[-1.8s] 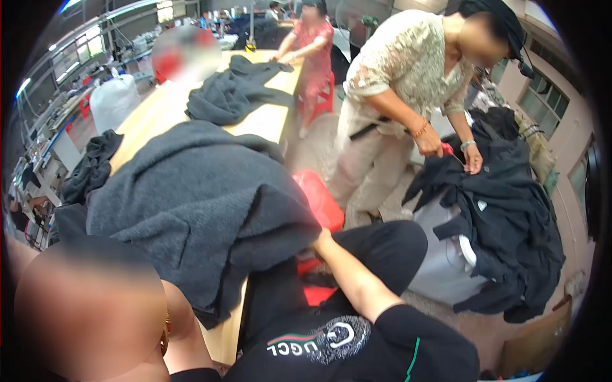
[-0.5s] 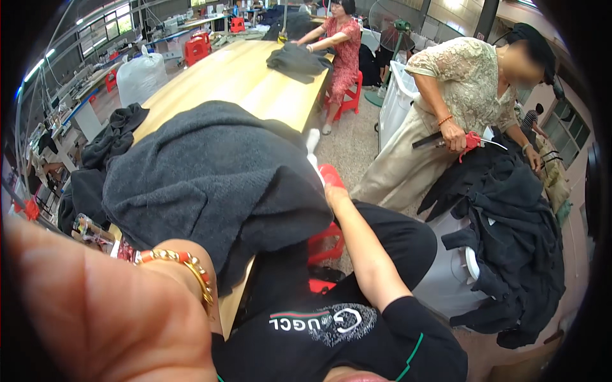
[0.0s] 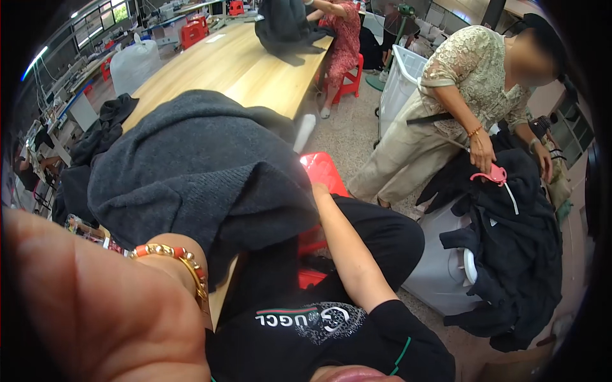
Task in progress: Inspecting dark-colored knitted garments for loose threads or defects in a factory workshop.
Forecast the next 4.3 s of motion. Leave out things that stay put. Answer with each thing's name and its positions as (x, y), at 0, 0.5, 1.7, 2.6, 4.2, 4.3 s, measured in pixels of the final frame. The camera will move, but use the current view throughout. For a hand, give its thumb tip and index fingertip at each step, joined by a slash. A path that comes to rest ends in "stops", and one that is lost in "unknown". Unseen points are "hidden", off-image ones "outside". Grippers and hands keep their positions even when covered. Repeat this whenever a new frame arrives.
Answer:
dark grey knitted cardigan: hidden hidden (253, 71) (304, 68) (264, 160) (264, 160)
right hand: (295, 188)/(297, 181) (285, 187)/(287, 180) (305, 200)/(307, 191) (312, 158)/(316, 147) (259, 292)/(254, 286) (263, 294)/(257, 289)

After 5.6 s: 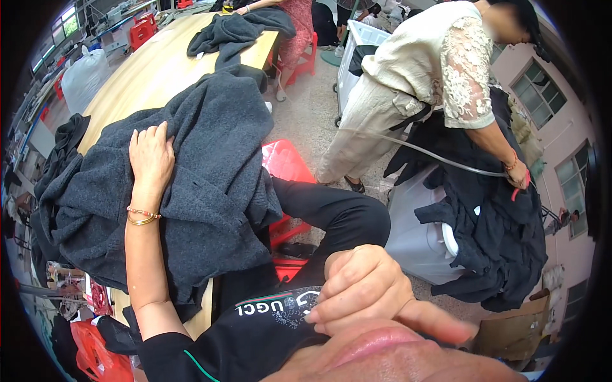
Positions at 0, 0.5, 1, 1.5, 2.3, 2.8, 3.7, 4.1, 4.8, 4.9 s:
dark grey knitted cardigan: (206, 177) (206, 177) (206, 177) (206, 177) (206, 177) (206, 177) (206, 177) (206, 177) (135, 208) (146, 202)
left hand: (167, 139)/(163, 123) (172, 134)/(168, 117) (165, 138)/(161, 122) (174, 142)/(167, 125) (174, 140)/(167, 123) (174, 139)/(167, 122) (171, 141)/(167, 124) (171, 140)/(167, 124) (63, 112)/(78, 101) (63, 117)/(72, 97)
right hand: (389, 355)/(452, 342) (418, 347)/(447, 343) (372, 342)/(409, 244) (232, 272)/(225, 267) (252, 304)/(264, 248) (294, 333)/(402, 294) (363, 328)/(468, 290) (334, 328)/(412, 287) (213, 92)/(215, 73) (193, 89)/(195, 67)

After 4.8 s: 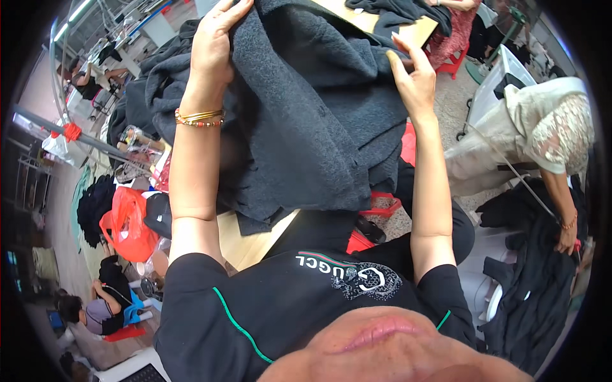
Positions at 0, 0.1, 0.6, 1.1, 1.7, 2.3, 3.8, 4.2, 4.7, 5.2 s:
dark grey knitted cardigan: (306, 110) (300, 111) (311, 99) (306, 97) (309, 140) (328, 121) (327, 135) (311, 149) (304, 169) (362, 195)
left hand: outside outside outside outside (261, 81)/(221, 89) (250, 87)/(229, 89) (251, 82)/(225, 90) (242, 65)/(234, 57) (168, 70)/(184, 58) (350, 34)/(349, 14)
right hand: (389, 51)/(396, 36) (371, 39)/(379, 20) (411, 13)/(406, 5) (498, 36)/(497, 26) (467, 42)/(464, 30) (487, 165)/(483, 133) (495, 318)/(513, 276) (362, 177)/(367, 166) (464, 91)/(460, 76) (458, 75)/(448, 48)

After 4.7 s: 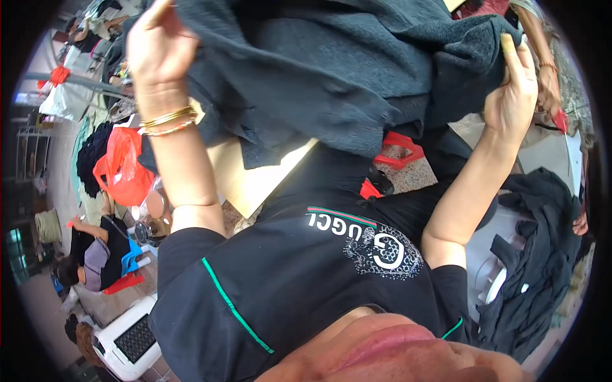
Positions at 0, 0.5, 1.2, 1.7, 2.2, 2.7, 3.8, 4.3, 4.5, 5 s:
dark grey knitted cardigan: (330, 67) (397, 88) (389, 65) (371, 74) (367, 87) (362, 103) (354, 99) (359, 50) (362, 55) (358, 62)

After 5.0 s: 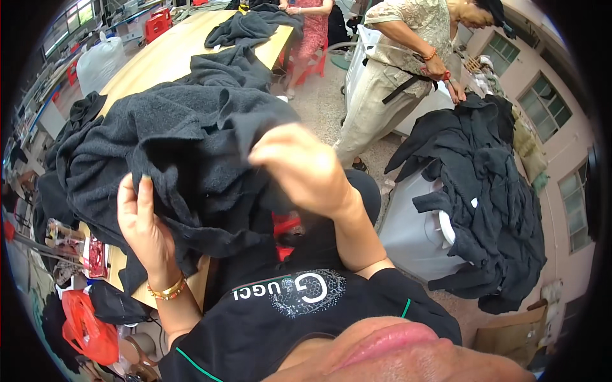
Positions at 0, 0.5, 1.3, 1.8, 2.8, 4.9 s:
dark grey knitted cardigan: (196, 167) (187, 147) (187, 137) (182, 139) (199, 136) (199, 153)
left hand: (147, 180)/(146, 167) (237, 169)/(242, 167) (223, 184)/(223, 167) (226, 185)/(224, 167) (230, 189)/(230, 178) (185, 217)/(188, 214)
right hand: (272, 164)/(260, 156) (253, 194)/(237, 185) (242, 184)/(235, 174) (237, 176)/(236, 169) (254, 185)/(248, 169) (290, 167)/(284, 147)

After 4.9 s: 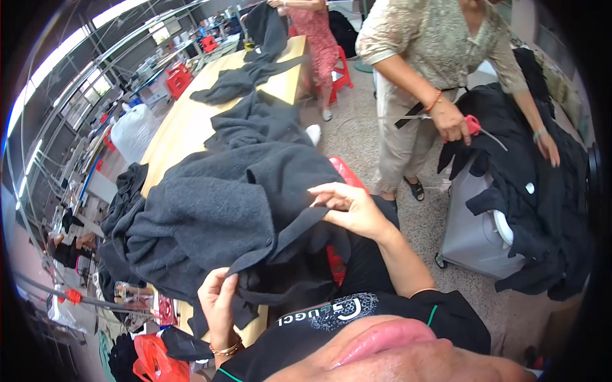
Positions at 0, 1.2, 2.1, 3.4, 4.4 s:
dark grey knitted cardigan: (234, 220) (253, 208) (271, 195) (261, 201) (259, 199)
left hand: (235, 275)/(237, 272) (268, 258)/(260, 258) (276, 241)/(277, 234) (277, 243)/(273, 236) (281, 249)/(276, 241)
right hand: (323, 214)/(314, 195) (301, 278)/(282, 278) (296, 247)/(295, 242) (431, 135)/(437, 108) (508, 240)/(504, 221)

